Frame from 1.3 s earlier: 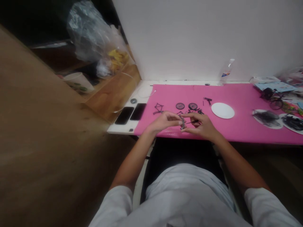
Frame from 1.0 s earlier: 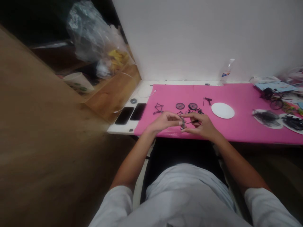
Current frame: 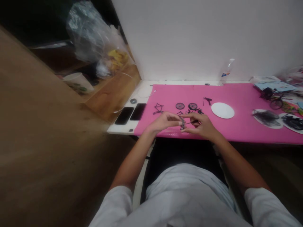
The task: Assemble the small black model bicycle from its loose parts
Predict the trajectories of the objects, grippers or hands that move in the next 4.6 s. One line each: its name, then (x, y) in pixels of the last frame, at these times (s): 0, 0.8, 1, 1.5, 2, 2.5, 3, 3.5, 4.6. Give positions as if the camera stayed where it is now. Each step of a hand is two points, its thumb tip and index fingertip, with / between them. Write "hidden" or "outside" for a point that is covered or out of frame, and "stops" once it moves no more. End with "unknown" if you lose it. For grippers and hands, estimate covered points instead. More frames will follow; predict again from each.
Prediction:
black model bicycle frame: (159, 108) (159, 108) (159, 108) (159, 108) (159, 108) (159, 108) (159, 108) (159, 109) (177, 111)
small gray metal bicycle part: (183, 123) (183, 121) (183, 119) (182, 115) (179, 115) (180, 116) (178, 118) (183, 118) (187, 114)
thin black mini screwdriver: (192, 122) (192, 122) (192, 121) (191, 119) (198, 117) (204, 115) (208, 114) stops
left hand: (183, 125)/(183, 124) (183, 123)/(184, 122) (183, 122)/(185, 119) (181, 115)/(183, 114) (178, 112)/(178, 112) (182, 118)/(181, 115) (180, 122)/(181, 112) (160, 110)/(162, 107) (174, 112)/(174, 113)
right hand: (181, 132)/(180, 117) (182, 130)/(181, 116) (182, 127)/(182, 113) (182, 125)/(183, 108) (203, 107)/(202, 111) (193, 110)/(190, 106) (183, 120)/(177, 118) (183, 119)/(180, 118) (187, 114)/(185, 113)

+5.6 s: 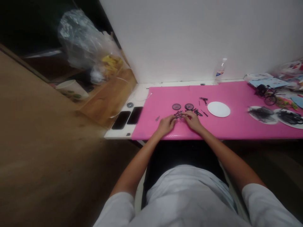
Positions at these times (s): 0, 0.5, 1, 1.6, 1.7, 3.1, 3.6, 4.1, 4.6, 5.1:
left hand: (176, 120)/(178, 118) (175, 120)/(177, 118) (173, 120)/(176, 119) (173, 121)/(176, 119) (173, 121)/(176, 118) (176, 118)/(173, 124) stops

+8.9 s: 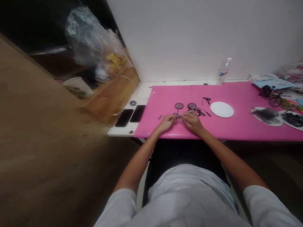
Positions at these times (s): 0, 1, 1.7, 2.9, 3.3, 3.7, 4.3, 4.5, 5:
left hand: (177, 116)/(175, 122) (177, 116)/(176, 122) (177, 117)/(175, 123) (176, 115)/(175, 122) (176, 115)/(175, 122) (180, 118)/(177, 110) (181, 120)/(179, 110) stops
right hand: (182, 119)/(178, 116) (182, 119)/(178, 115) (182, 119)/(178, 116) (183, 117)/(184, 107) (184, 117)/(181, 116) (184, 116)/(181, 116) (184, 116)/(181, 114) stops

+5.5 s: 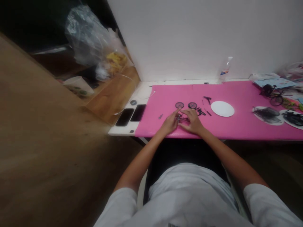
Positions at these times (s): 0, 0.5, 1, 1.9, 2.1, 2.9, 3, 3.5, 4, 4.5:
left hand: (177, 119)/(180, 108) (177, 118)/(180, 109) (178, 119)/(182, 116) (177, 119)/(181, 118) (176, 120)/(181, 118) (176, 120)/(181, 118) (176, 120)/(181, 118) (176, 120)/(181, 119) (175, 117)/(180, 115) (177, 117)/(179, 115)
right hand: (180, 123)/(180, 111) (180, 123)/(180, 113) (181, 123)/(181, 112) (180, 124)/(179, 114) (179, 124)/(179, 115) (179, 124)/(178, 116) (179, 124)/(178, 116) (179, 124)/(178, 114) (181, 118)/(180, 117) (182, 117)/(181, 117)

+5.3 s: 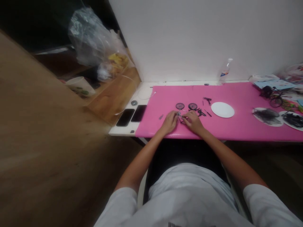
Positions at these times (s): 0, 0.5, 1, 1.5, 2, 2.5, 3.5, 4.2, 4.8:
black model bicycle frame: (182, 119) (182, 118) (182, 119) (186, 111) (186, 112) (186, 111) (182, 113) (175, 104) (175, 104)
left hand: (177, 116)/(180, 115) (177, 116)/(177, 113) (178, 116)/(178, 114) (169, 116)/(171, 111) (170, 116)/(173, 112) (169, 114)/(172, 111) (179, 115)/(181, 113) (171, 110)/(171, 111) (171, 109)/(169, 111)
right hand: (182, 118)/(181, 118) (182, 118)/(180, 118) (183, 118)/(181, 117) (189, 111)/(188, 112) (188, 112)/(187, 112) (188, 112)/(187, 112) (186, 113)/(184, 113) (193, 115)/(191, 109) (196, 110)/(191, 107)

